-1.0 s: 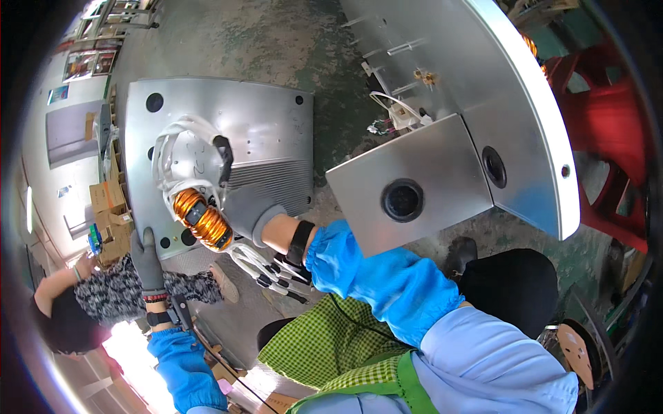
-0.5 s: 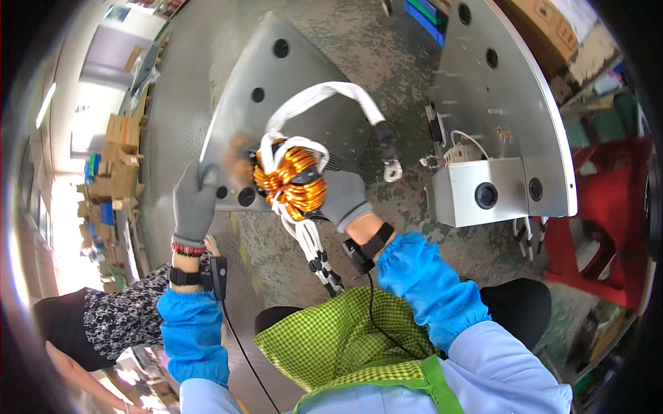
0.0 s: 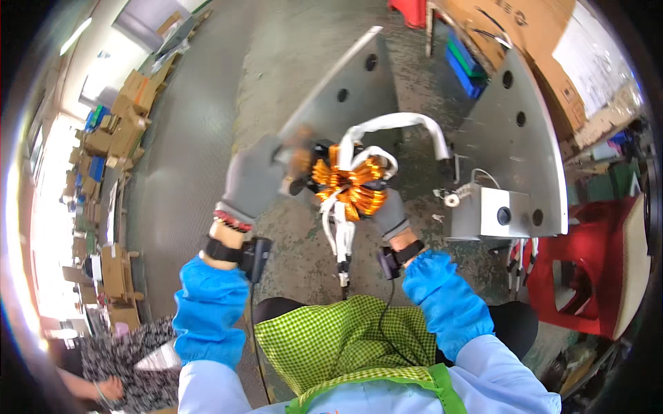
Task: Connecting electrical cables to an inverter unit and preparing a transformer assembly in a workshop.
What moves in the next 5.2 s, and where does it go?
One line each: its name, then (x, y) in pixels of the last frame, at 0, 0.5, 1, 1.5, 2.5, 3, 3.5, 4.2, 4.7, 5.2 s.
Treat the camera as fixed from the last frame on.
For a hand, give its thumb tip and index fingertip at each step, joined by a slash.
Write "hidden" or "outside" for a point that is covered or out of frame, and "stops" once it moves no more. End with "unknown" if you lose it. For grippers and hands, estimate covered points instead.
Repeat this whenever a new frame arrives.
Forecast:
metal inverter panel with copper coil and white cables: (337, 140) (354, 145) (347, 147) (336, 147) (335, 145) (350, 147) (356, 142) (366, 139) (361, 132) (357, 130)
left hand: (279, 157)/(278, 149) (253, 143)/(247, 139) (244, 141)/(240, 143) (243, 142)/(237, 145) (253, 143)/(246, 144) (273, 151)/(266, 153) (283, 151)/(276, 154) (301, 164)/(291, 163) (299, 164)/(292, 160) (295, 159)/(288, 157)
right hand: (359, 194)/(356, 186) (377, 188)/(372, 193) (363, 197)/(344, 209) (330, 191)/(324, 203) (322, 182)/(323, 185) (359, 204)/(356, 196) (361, 225)/(356, 215) (387, 203)/(383, 198) (375, 192)/(370, 178) (381, 180)/(377, 162)

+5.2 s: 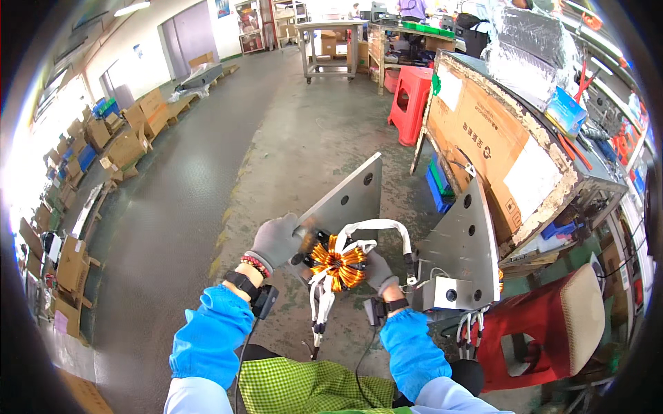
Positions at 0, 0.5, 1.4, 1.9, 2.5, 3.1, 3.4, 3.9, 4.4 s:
metal inverter panel with copper coil and white cables: (344, 223) (344, 220) (338, 216) (338, 215) (340, 215) (351, 231) (356, 241) (314, 242) hidden
left hand: (300, 231)/(294, 229) (305, 231)/(296, 228) (298, 218)/(290, 219) (294, 220)/(291, 217) (299, 216)/(294, 214) (324, 231)/(318, 230) (340, 242)/(330, 241) (211, 319)/(207, 311) (230, 348)/(237, 339)
right hand: (352, 263)/(352, 250) (355, 243)/(347, 240) (361, 251)/(371, 229) (352, 245)/(352, 237) (373, 246)/(374, 236) (359, 196)/(368, 199) (368, 191)/(375, 200) (329, 243)/(331, 238) unknown

